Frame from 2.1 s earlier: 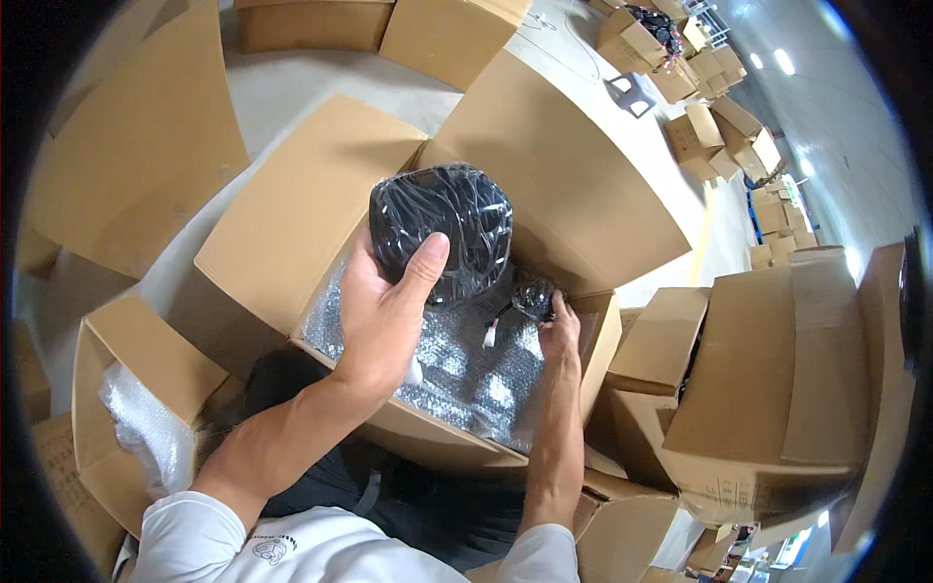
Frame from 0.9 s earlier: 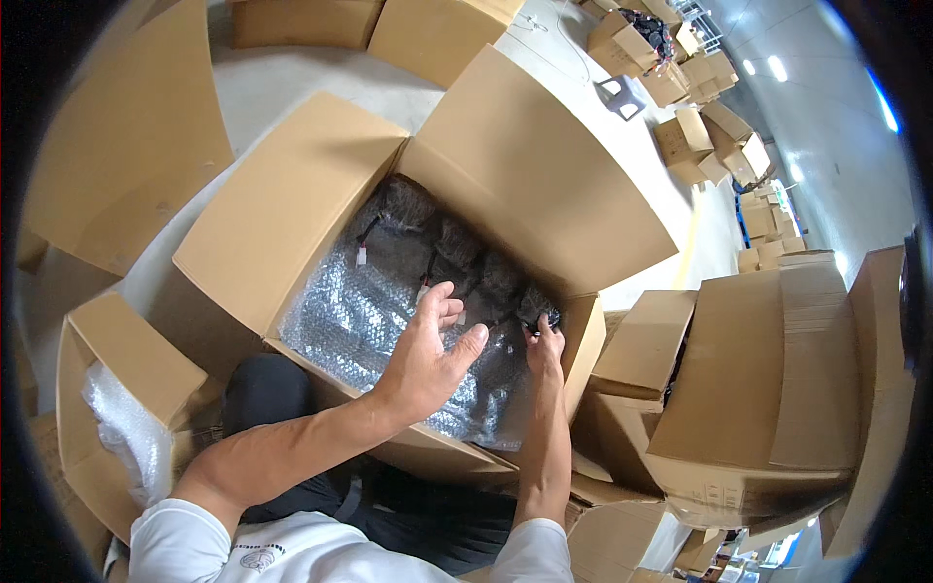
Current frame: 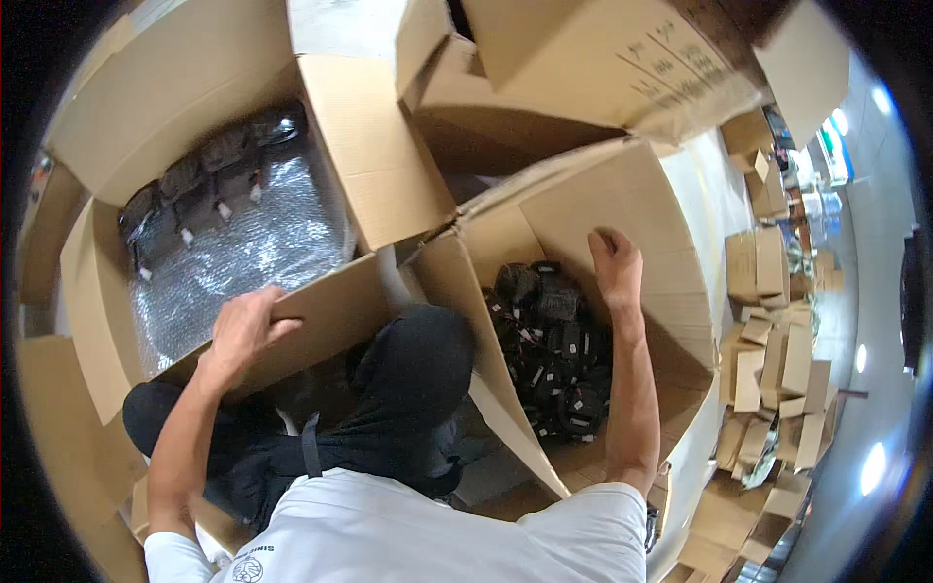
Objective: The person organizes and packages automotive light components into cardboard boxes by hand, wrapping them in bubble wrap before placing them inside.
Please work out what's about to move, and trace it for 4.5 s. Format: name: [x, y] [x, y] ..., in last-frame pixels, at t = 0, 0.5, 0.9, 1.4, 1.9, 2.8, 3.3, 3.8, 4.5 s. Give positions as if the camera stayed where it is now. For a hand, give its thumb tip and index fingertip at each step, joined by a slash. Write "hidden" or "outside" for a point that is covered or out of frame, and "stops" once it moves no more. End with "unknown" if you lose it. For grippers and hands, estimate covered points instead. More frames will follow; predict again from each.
black plastic-wrapped light unit: hidden hidden hidden [684, 286] [281, 304] [101, 267] [155, 274] stops
black plastic-wrapped light unit: hidden hidden hidden [597, 305] [337, 297] [62, 295] [70, 301] [93, 282] [183, 228]
left hand: [292, 327]/[276, 301] [301, 320]/[280, 289] [302, 317]/[283, 282] [322, 296]/[306, 262] [334, 302]/[343, 274] [101, 315]/[64, 299] [110, 311]/[61, 295] [92, 280]/[105, 259] [152, 266]/[160, 246]
right hand: [594, 235]/[598, 232] [521, 391]/[534, 348] [550, 387]/[545, 373] [700, 304]/[683, 266] [374, 317]/[377, 231] [139, 191]/[148, 182] [173, 235]/[176, 244] [211, 123]/[211, 123] [183, 192]/[184, 212]

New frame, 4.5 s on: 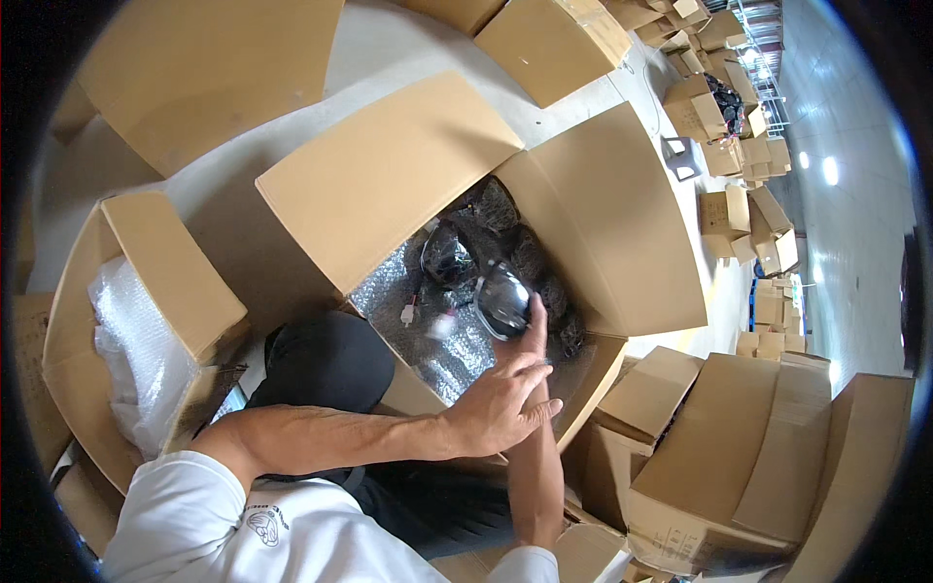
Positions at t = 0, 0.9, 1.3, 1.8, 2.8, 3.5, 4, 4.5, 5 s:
black plastic-wrapped light unit: [504, 302] [483, 309] stops
black plastic-wrapped light unit: hidden hidden hidden hidden outside [553, 503] [549, 360] [510, 346] [510, 346]
black plastic-wrapped light unit: hidden hidden hidden hidden [607, 565] [462, 509] [449, 490] [473, 479] [521, 406]
left hand: [558, 406]/[545, 366] [490, 389]/[492, 364] [460, 435]/[468, 413] [459, 430]/[471, 407] outside/[606, 572] [544, 464]/[531, 460] [521, 425]/[510, 452] [528, 394]/[528, 427] [490, 317]/[531, 342]
right hand: [537, 295]/[514, 292] [549, 414]/[553, 397] [497, 552]/[494, 554] [428, 523]/[441, 531] outside [527, 543]/[581, 491] [578, 358]/[552, 348] [532, 349]/[531, 352] [539, 412]/[494, 386]

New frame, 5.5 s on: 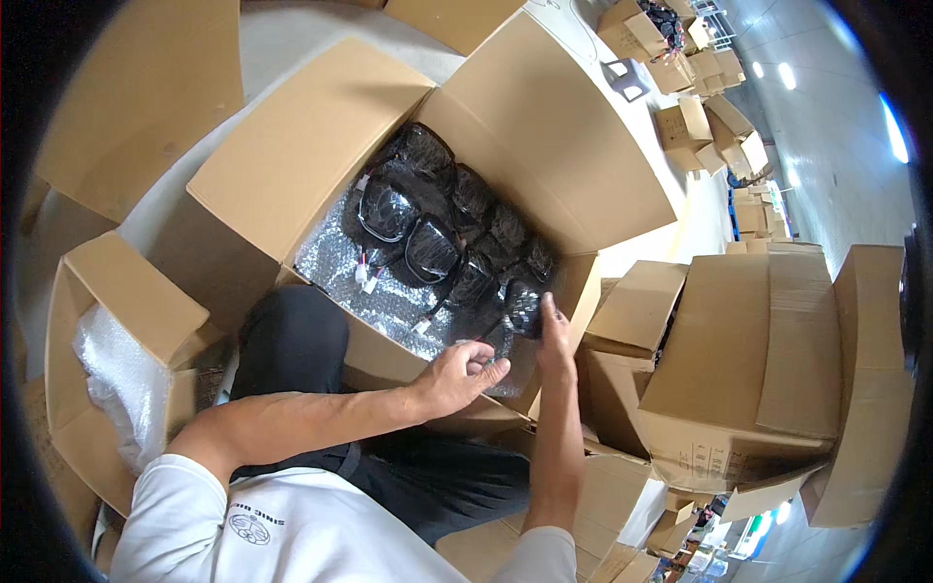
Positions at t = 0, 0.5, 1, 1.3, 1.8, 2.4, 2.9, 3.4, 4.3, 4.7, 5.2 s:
black plastic-wrapped light unit: [525, 308] [504, 309] stops
black plastic-wrapped light unit: hidden hidden hidden hidden hidden hidden hidden hidden [566, 293] [324, 263] [329, 259]
black plastic-wrapped light unit: hidden hidden hidden hidden hidden [532, 553] [525, 479] [481, 414] [495, 335] [487, 312] [467, 278]
black plastic-wrapped light unit: hidden hidden hidden hidden hidden [567, 542] [566, 427] [503, 346] [482, 244] [467, 226] [424, 203]
left hand: [510, 366]/[489, 356] [459, 355]/[450, 341] [439, 375]/[444, 355] [435, 369]/[439, 348] [439, 374]/[444, 351] [487, 405]/[491, 382] [539, 446]/[546, 410] [478, 362]/[486, 314] [462, 296]/[444, 234] [442, 288]/[412, 222] [418, 252]/[395, 202]
right hand: [547, 296]/[534, 301] [534, 342]/[544, 323] [469, 545]/[498, 528] [449, 544]/[470, 518] [441, 540]/[452, 530] [584, 541]/[582, 533] [609, 410]/[610, 411] [539, 316]/[540, 302] [586, 271]/[593, 272] [362, 255]/[341, 258] [475, 303]/[534, 269]

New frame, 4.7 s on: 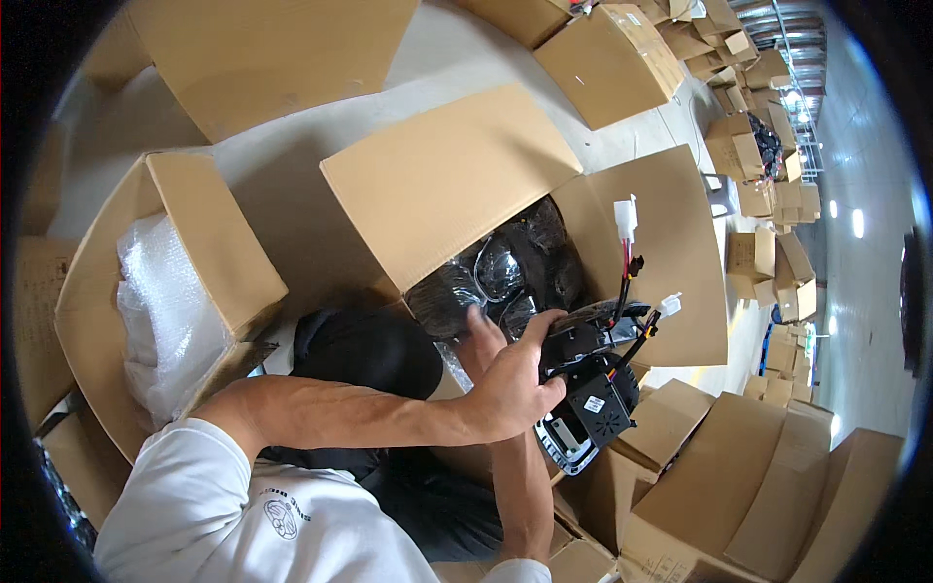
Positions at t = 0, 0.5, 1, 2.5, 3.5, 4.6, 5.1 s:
black plastic-wrapped light unit: [586, 418] [582, 386] [612, 406] hidden [484, 362] stops
black plastic-wrapped light unit: [590, 335] [570, 306] [556, 251] [538, 422] [503, 393] [513, 402] [513, 402]
black plastic-wrapped light unit: hidden hidden hidden hidden hidden [467, 530] [491, 536]
left hand: [548, 377]/[545, 310] [550, 346]/[542, 289] [536, 275]/[527, 245] [582, 342]/[566, 343] [575, 339]/[566, 337] [466, 422]/[479, 403] [466, 430]/[475, 407]
right hand: [469, 303]/[445, 296] [564, 396]/[621, 387] [598, 419]/[630, 407] [547, 414]/[546, 411] [490, 409]/[533, 385] [461, 523]/[470, 543] [484, 533]/[489, 535]

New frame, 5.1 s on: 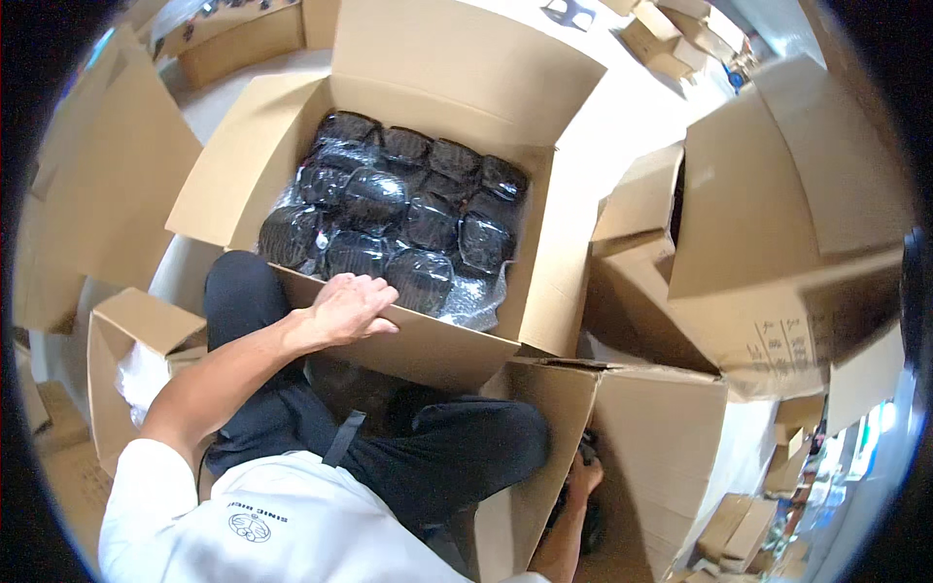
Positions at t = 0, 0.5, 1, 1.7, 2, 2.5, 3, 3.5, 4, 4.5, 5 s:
black plastic-wrapped light unit: [586, 449] [620, 288] [478, 288] [474, 293] stops
clear bubble wrap sheet: [141, 379] [141, 379] [141, 379] [141, 379] [141, 379] [143, 392] [161, 392] [82, 387] hidden [129, 315] [247, 322]
left hand: [393, 331]/[383, 303] [416, 339]/[409, 313] [425, 349]/[420, 321] [387, 329]/[376, 299] [149, 344]/[136, 346] [111, 350]/[117, 360] [137, 349]/[139, 357] [55, 312]/[65, 325] unknown
right hand: [574, 449]/[584, 449] [698, 311]/[687, 281] [489, 286]/[525, 254] [490, 315]/[500, 287] [497, 304]/[506, 278] [496, 307]/[507, 281] [495, 311]/[506, 294] [471, 296]/[477, 274] [164, 295]/[179, 265] [214, 148]/[214, 147] [337, 302]/[335, 255]

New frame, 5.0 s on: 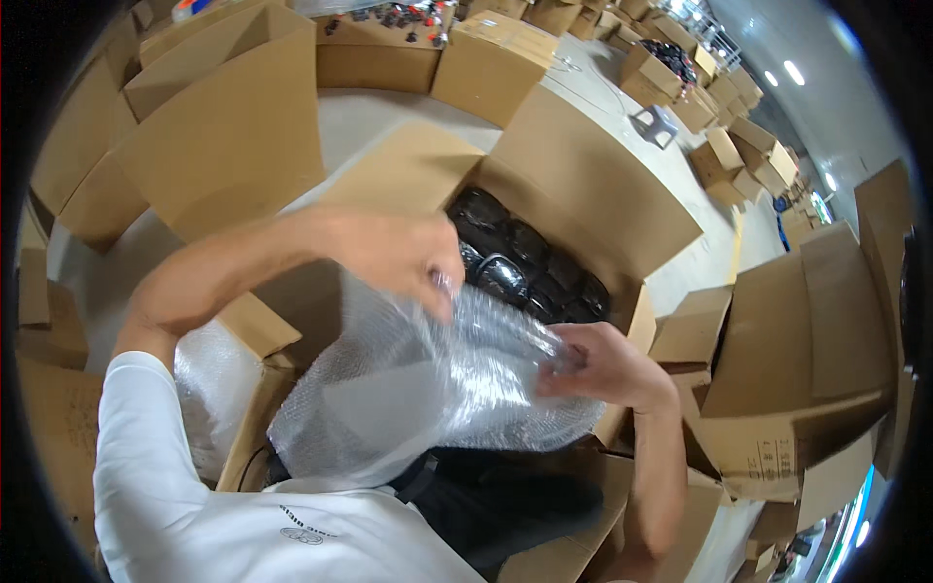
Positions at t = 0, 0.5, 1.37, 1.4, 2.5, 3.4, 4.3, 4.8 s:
clear bubble wrap sheet: [430, 379] [612, 200] [518, 308] [513, 301] [501, 286] stops
bunch of black wired light units: hidden hidden hidden hidden hidden hidden [655, 531] [626, 389]
left hand: [440, 321]/[437, 302] [468, 173]/[474, 169] [484, 324]/[509, 286] [478, 320]/[502, 283] [439, 297]/[465, 282] [579, 509]/[599, 496] [639, 554]/[685, 501] [641, 319]/[645, 329]
right hand: [539, 392]/[531, 352] [671, 349]/[674, 339] [599, 421]/[608, 398] [603, 425]/[616, 396] outside outside [695, 532]/[694, 540] [698, 388]/[716, 370]

